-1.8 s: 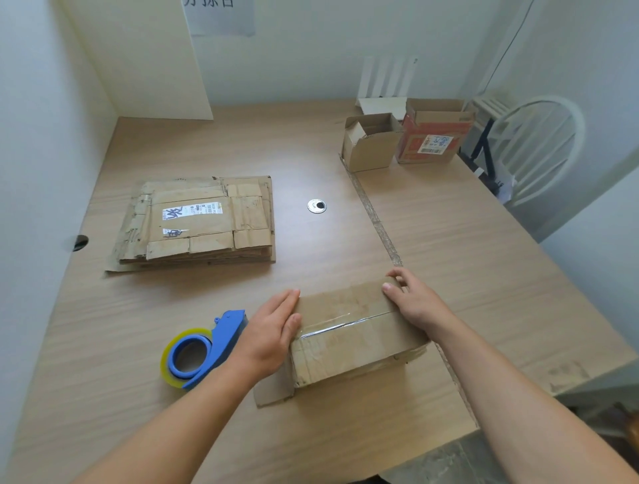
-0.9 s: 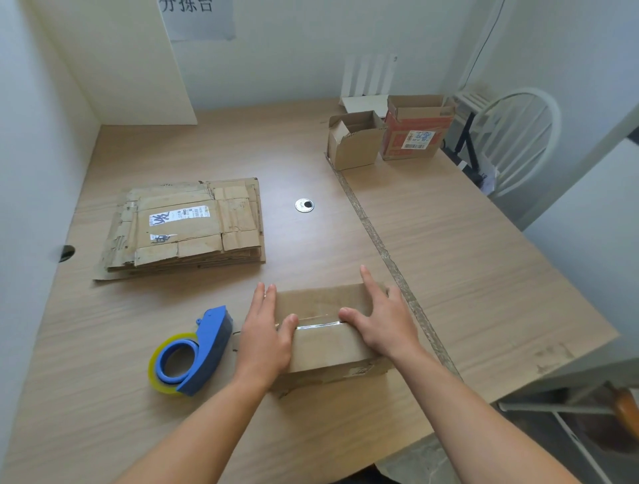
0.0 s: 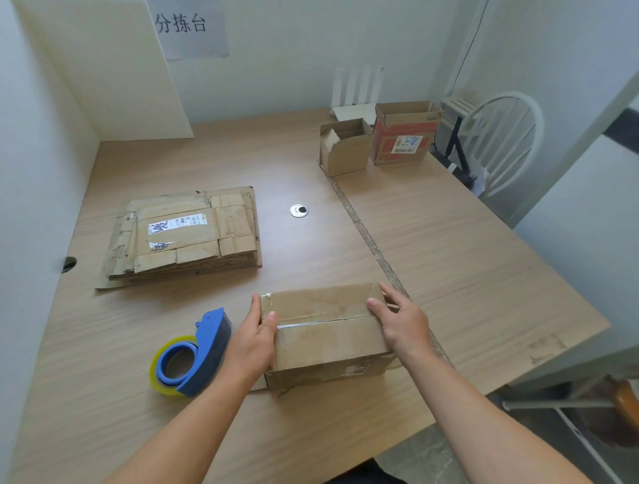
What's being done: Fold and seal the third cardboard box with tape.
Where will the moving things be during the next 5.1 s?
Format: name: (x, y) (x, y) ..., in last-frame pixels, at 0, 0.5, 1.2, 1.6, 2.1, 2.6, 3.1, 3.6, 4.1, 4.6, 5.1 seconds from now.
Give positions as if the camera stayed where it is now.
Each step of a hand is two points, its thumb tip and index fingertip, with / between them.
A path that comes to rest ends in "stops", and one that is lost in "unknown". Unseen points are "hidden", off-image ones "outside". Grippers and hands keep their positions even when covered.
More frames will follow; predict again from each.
large brown cardboard box: (326, 334) (325, 336) (334, 345) (329, 316) (322, 293) (333, 277) (327, 278) (326, 289) (314, 324) (316, 332) (314, 339)
left hand: (272, 311)/(257, 290) (274, 318)/(263, 301) (297, 346)/(271, 298) (274, 321)/(258, 284) (264, 287)/(253, 278) (276, 269)/(268, 244) (263, 262)/(265, 262) (263, 326)/(261, 297) (243, 308)/(229, 269) (277, 348)/(289, 332) (260, 357)/(276, 347)
right hand: (369, 298)/(378, 281) (383, 323)/(390, 311) (397, 326)/(388, 317) (401, 312)/(385, 305) (379, 290)/(380, 282) (394, 283)/(392, 274) (395, 276)/(381, 273) (399, 285)/(384, 286) (388, 303)/(400, 279) (356, 292)/(350, 274) (348, 291)/(346, 286)

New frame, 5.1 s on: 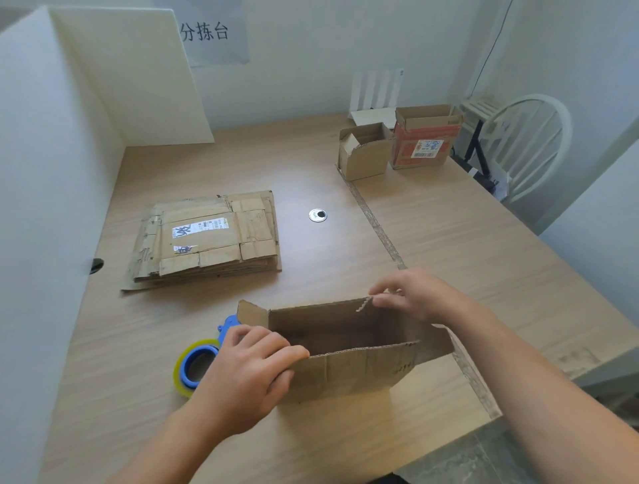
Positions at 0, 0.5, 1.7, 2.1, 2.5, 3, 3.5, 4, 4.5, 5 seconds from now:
large brown cardboard box: (339, 347) (338, 329) (332, 323) (358, 285) (430, 244) (483, 180) (439, 168) (436, 165) (441, 158) (441, 158)
left hand: (286, 365)/(302, 355) (283, 383)/(286, 382) (292, 362)/(281, 346) (327, 312)/(320, 294) (407, 247)/(399, 226) (479, 173)/(469, 153) (444, 174)/(433, 159) (439, 175)/(426, 168) (436, 196)/(423, 189) (353, 270)/(337, 257)
right hand: (373, 299)/(370, 294) (385, 266)/(385, 275) (376, 376)/(385, 336) (405, 315)/(435, 275) (475, 270)/(499, 240) (534, 186)/(549, 171) (484, 165)/(497, 147) (479, 162)/(483, 151) (477, 191)/(477, 191) (400, 243)/(397, 234)

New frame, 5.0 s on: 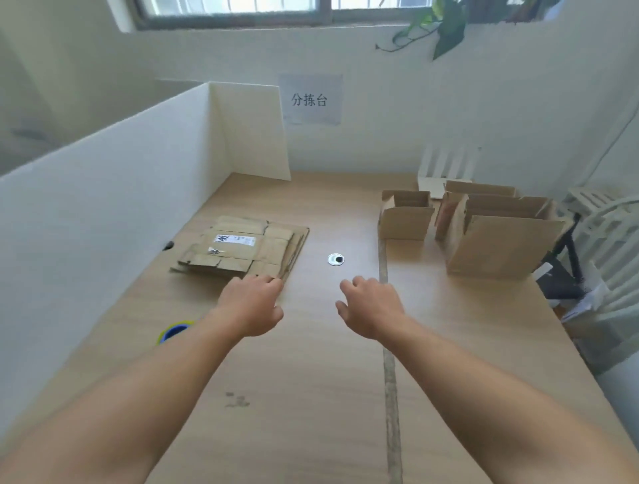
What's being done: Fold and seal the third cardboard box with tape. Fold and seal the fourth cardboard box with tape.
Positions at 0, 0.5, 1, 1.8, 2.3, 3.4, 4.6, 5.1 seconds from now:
small cardboard box with white label: (240, 247) (240, 247) (240, 247) (258, 270) (277, 326) (272, 329) (267, 351) (261, 351)
left hand: (280, 302)/(278, 288) (187, 281)/(183, 275) (191, 248)/(194, 243) (219, 259)/(206, 244) (226, 331)/(224, 304) (238, 316)/(220, 272) (239, 337)/(233, 323) (195, 344)/(197, 312)
right hand: (338, 296)/(347, 289) (266, 274)/(277, 270) (253, 254)/(262, 256) (268, 259)/(277, 252) (306, 337)/(313, 296) (292, 321)/(300, 298) (249, 344)/(262, 329) (249, 343)/(247, 336)

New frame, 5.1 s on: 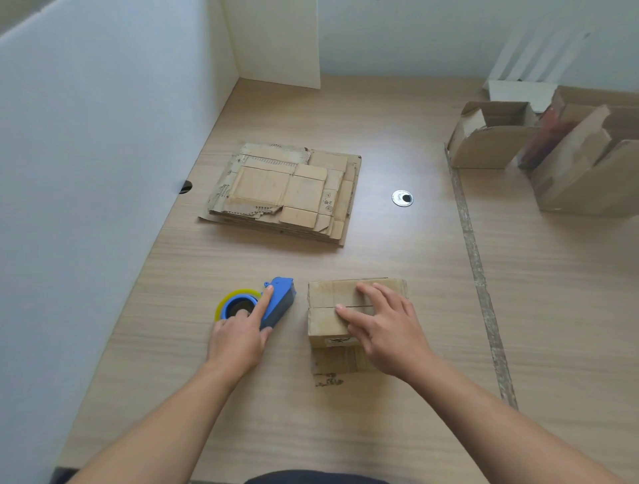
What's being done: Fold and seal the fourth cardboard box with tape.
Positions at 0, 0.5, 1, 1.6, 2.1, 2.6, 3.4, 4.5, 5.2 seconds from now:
small cardboard box with white label: (354, 324) (357, 323) (359, 325) (367, 328) (365, 326) (371, 327) (371, 327) (365, 326) (352, 319)
blue tape dispenser with yellow roll: (256, 307) (260, 310) (265, 292) (311, 304) (319, 307) (319, 310) (327, 310) (331, 308) (251, 301)
left hand: (271, 320)/(265, 281) (266, 310)/(255, 275) (266, 316)/(274, 269) (309, 328)/(333, 299) (316, 332)/(333, 306) (306, 337)/(335, 297) (318, 330)/(345, 296) (319, 325)/(351, 282) (264, 297)/(288, 275)
right hand: (352, 324)/(340, 311) (354, 323)/(338, 305) (352, 321)/(337, 304) (357, 305)/(355, 278) (370, 300)/(362, 305) (419, 301)/(410, 308) (407, 301)/(410, 311) (387, 294)/(398, 307) (383, 293)/(394, 305)

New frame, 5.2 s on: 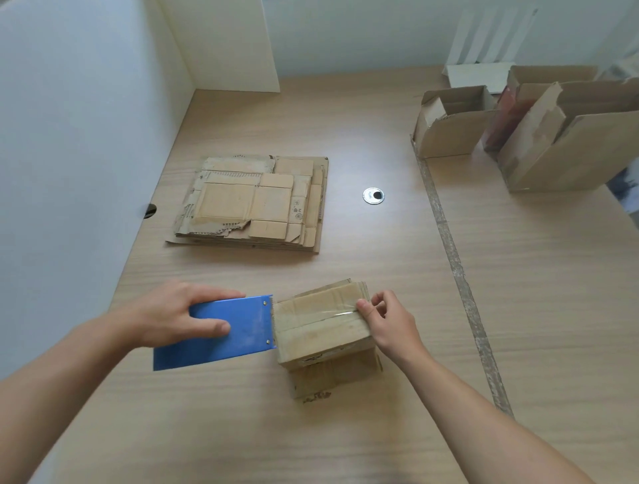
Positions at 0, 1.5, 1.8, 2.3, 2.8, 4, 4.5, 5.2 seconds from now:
small cardboard box with white label: (326, 333) (322, 327) (333, 334) (352, 331) (354, 331) (350, 304) (322, 316) (335, 311)
blue tape dispenser with yellow roll: (215, 333) (217, 362) (230, 373) (269, 380) (273, 372) (242, 373) (254, 369) (311, 385)
left hand: (226, 328)/(253, 299) (232, 349)/(245, 338) (242, 359)/(254, 345) (280, 364)/(288, 352) (289, 348)/(284, 343) (249, 363)/(241, 321) (260, 395)/(267, 353) (308, 412)/(314, 349)
right hand: (358, 299)/(371, 309) (278, 383)/(282, 341) (335, 350)/(339, 318) (327, 339)/(326, 298) (328, 340)/(325, 295) (335, 364)/(325, 333) (331, 342)/(320, 305) (357, 339)/(360, 344)

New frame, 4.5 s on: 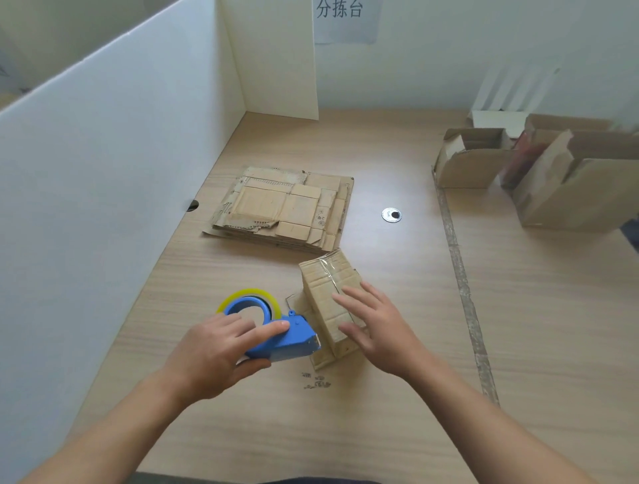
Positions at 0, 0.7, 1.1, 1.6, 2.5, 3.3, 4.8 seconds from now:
blue tape dispenser with yellow roll: (270, 329) (317, 347) (309, 357) (303, 351) (298, 352) (299, 349) (265, 348)
left hand: (272, 352)/(282, 318) (311, 368)/(323, 318) (299, 374)/(317, 321) (312, 348)/(326, 321) (310, 350)/(320, 330) (309, 344)/(319, 326) (274, 343)/(291, 326)
right hand: (338, 321)/(332, 291) (361, 323)/(363, 327) (399, 314)/(403, 321) (386, 309)/(396, 319) (378, 319)/(385, 331) (375, 327)/(380, 328) (349, 333)/(336, 308)

